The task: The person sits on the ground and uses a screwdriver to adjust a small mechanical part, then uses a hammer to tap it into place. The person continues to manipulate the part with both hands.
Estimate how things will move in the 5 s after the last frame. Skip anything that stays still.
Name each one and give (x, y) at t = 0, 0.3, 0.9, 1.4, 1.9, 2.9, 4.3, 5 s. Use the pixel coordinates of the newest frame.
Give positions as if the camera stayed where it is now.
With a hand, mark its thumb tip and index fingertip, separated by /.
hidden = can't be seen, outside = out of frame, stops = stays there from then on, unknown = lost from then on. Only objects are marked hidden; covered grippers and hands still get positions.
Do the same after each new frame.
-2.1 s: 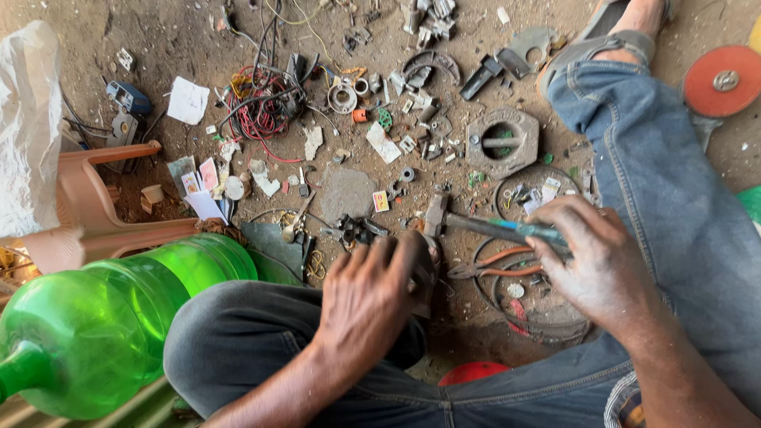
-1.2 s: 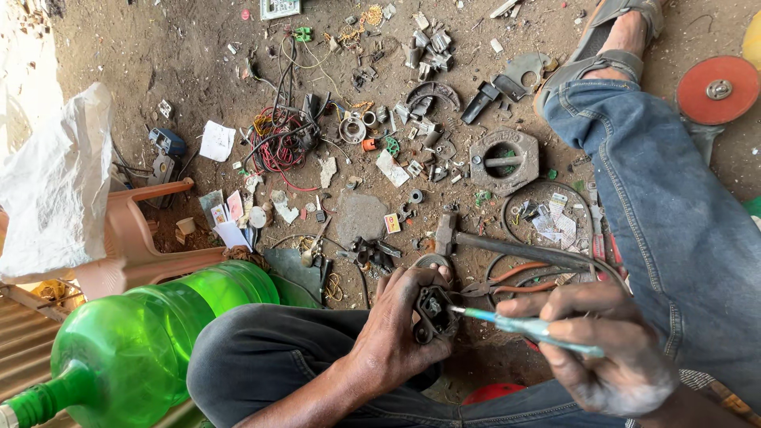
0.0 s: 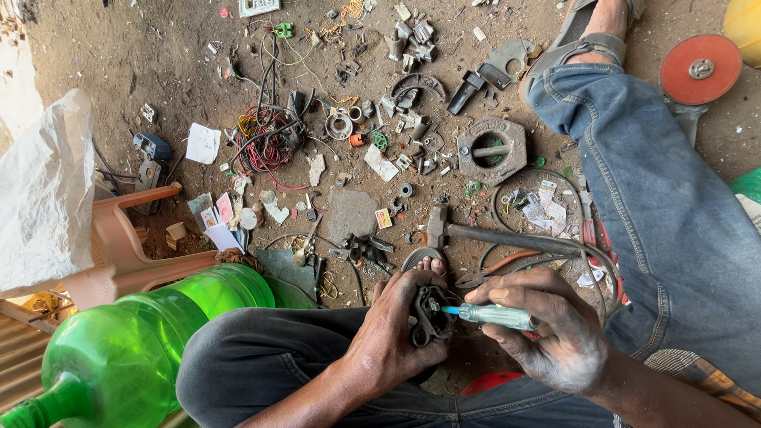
blue-green tester screwdriver: (487, 314) (487, 314) (477, 313) (473, 310) (491, 277) (538, 322) (482, 327) (496, 331)
small dark metal mechanical part: (430, 314) (430, 313) (430, 315) (427, 314) (414, 302) (410, 297) (426, 317) (418, 313)
left hand: (443, 342)/(436, 278) (441, 343)/(435, 278) (439, 349)/(433, 273) (434, 346)/(431, 278) (420, 317)/(412, 260) (426, 324)/(406, 261) (426, 350)/(429, 285) (425, 345)/(418, 278)
right hand: (487, 333)/(498, 294) (487, 331)/(496, 292) (487, 342)/(484, 294) (483, 328)/(473, 282) (506, 297)/(505, 280) (543, 342)/(545, 316) (472, 345)/(486, 326) (489, 354)/(494, 327)

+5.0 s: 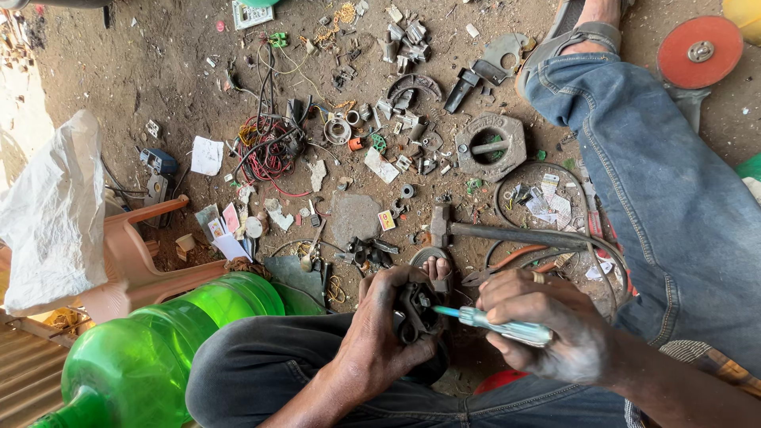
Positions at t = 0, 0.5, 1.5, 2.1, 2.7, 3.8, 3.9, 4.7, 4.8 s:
blue-green tester screwdriver: (493, 323) (491, 316) (486, 324) (490, 301) (668, 151) (568, 250) (547, 275) (522, 301) (518, 298)
small dark metal mechanical part: (417, 311) (419, 315) (421, 313) (418, 309) hidden (444, 308) (447, 338) (459, 363) (459, 364)
left hand: (427, 343)/(415, 277) (431, 349)/(419, 281) (431, 344)/(418, 278) (434, 339)/(418, 272) (461, 180)/(474, 151) (460, 350)/(454, 283) (469, 379)/(463, 312) (466, 399)/(459, 343) (468, 402)/(459, 345)
right hand: (488, 347)/(490, 320) (480, 332)/(492, 306) (486, 340)/(481, 321) (490, 322)/(488, 299) (664, 163)/(714, 126) (574, 263)/(607, 203) (546, 293)/(577, 234) (520, 322)/(534, 257) (516, 314)/(528, 251)

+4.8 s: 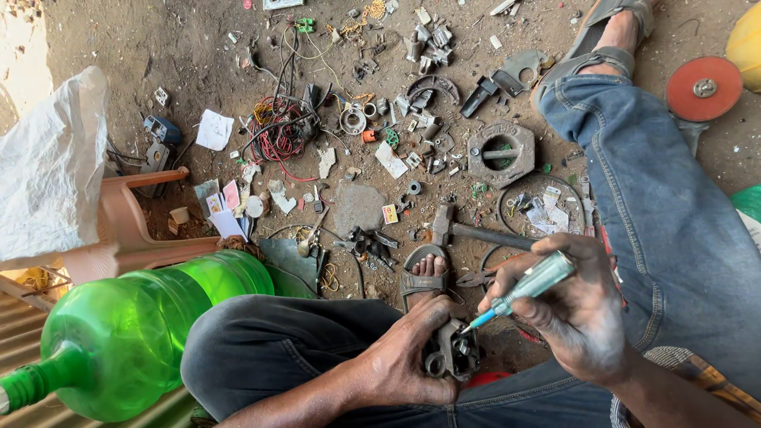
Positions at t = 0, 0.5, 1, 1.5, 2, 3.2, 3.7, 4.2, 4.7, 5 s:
blue-green tester screwdriver: (523, 291) (520, 302) (514, 370) (509, 359) (500, 354) (486, 325) (456, 329) (468, 354) (459, 351) (457, 348)
small dark metal mechanical part: (452, 353) (451, 362) (447, 358) (443, 346) (438, 342) (430, 338) (425, 342) (453, 380) stops
left hand: (457, 390)/(454, 336) (453, 398)/(464, 337) (450, 395)/(463, 332) (453, 383)/(455, 315) (449, 379)/(455, 313) (453, 371)/(435, 304) (445, 360)/(420, 314) (482, 410)/(476, 345) (473, 406)/(480, 358) (474, 406)/(485, 357)
right hand: (519, 307)/(538, 247) (521, 322)/(528, 263) (498, 385)/(537, 361) (497, 367)/(535, 345) (480, 371)/(513, 349) (473, 340)/(455, 314) (467, 349)/(441, 318) (476, 374)/(461, 334) (457, 371)/(456, 323) (454, 370)/(459, 327)

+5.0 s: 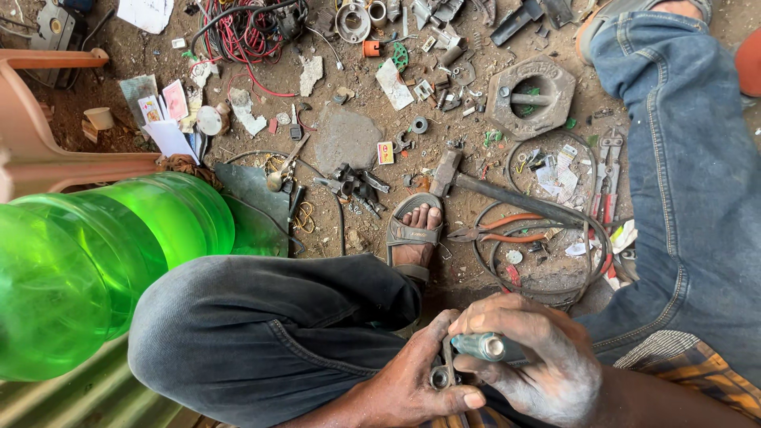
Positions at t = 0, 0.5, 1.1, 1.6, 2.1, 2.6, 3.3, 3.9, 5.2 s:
blue-green tester screwdriver: (476, 345) (474, 343) (481, 333) (470, 320) (459, 309) (450, 298) (463, 290) (474, 284) (527, 296)
small dark metal mechanical part: (449, 365) (447, 365) (446, 363) (441, 348) (435, 333) (430, 318) (431, 309) (427, 303) (431, 303)
left hand: (478, 400)/(480, 335) (476, 396)/(478, 324) (464, 385)/(457, 329) (419, 312)/(426, 300) (410, 280)/(415, 268) (442, 358)/(431, 293) (441, 343)/(428, 296) (433, 338)/(425, 288) (450, 350)/(451, 287)
right hand: (468, 367)/(484, 323) (468, 368)/(467, 318) (488, 344)/(482, 311) (451, 304)/(430, 288) (424, 272)/(408, 252) (477, 316)/(463, 291) (471, 311)/(478, 286) (480, 309)/(469, 283) (508, 319)/(526, 290)

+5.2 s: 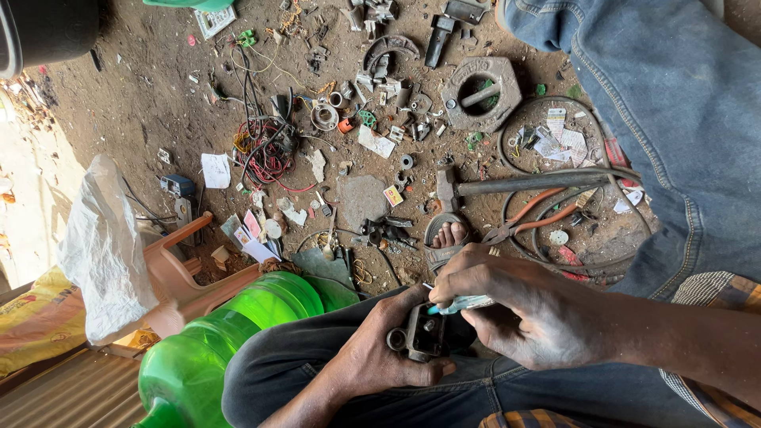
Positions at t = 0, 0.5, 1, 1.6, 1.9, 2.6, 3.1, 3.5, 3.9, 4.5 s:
blue-green tester screwdriver: (461, 304) (485, 277) hidden hidden hidden (503, 214) (471, 307) (470, 302) (475, 291) (466, 295)
small dark metal mechanical part: (422, 333) (422, 332) (422, 338) (424, 338) (421, 338) (401, 294) (419, 320) (421, 317) (423, 314) (421, 309)
left hand: (448, 372)/(443, 312) (448, 372)/(443, 317) (448, 375)/(445, 309) (449, 380)/(448, 294) (448, 379)/(443, 308) (425, 313)/(384, 263) (454, 355)/(417, 283) (459, 353)/(424, 285) (454, 343)/(415, 274) (449, 334)/(414, 276)
right hand: (468, 329)/(439, 302) (495, 288)/(482, 265) (451, 336)/(419, 312) (461, 343)/(441, 326) (455, 350)/(440, 335) (480, 221)/(471, 209) (441, 325)/(431, 301) (445, 322)/(435, 299) (449, 309)/(440, 292) (444, 312)/(435, 289)

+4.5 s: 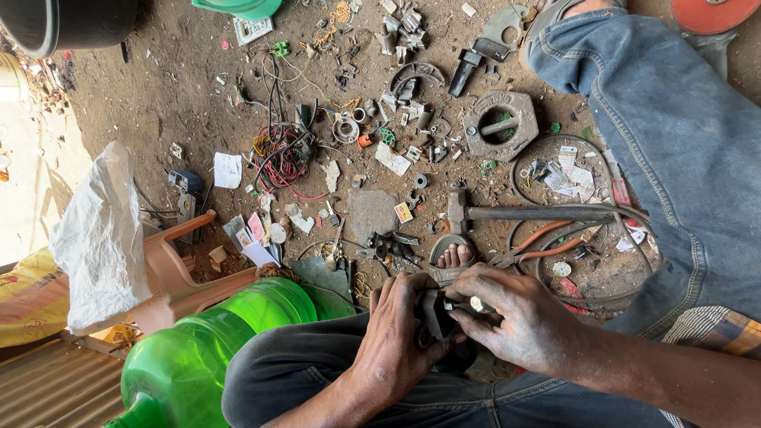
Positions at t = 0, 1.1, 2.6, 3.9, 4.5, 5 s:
blue-green tester screwdriver: (482, 307) (489, 294) hidden (522, 260) (499, 212) (505, 326)
small dark metal mechanical part: (435, 316) (435, 312) (444, 310) (426, 299) (413, 299) (437, 321)
left hand: (460, 344)/(431, 283) (457, 336)/(429, 278) (451, 347)/(439, 259) (442, 331)/(429, 265) (440, 327)/(412, 273) (465, 354)/(438, 279)
right hand: (457, 322)/(452, 297) (458, 312)/(454, 295) (467, 311)/(459, 296) (488, 267)/(484, 257) (503, 213)/(497, 199) (469, 327)/(459, 308)

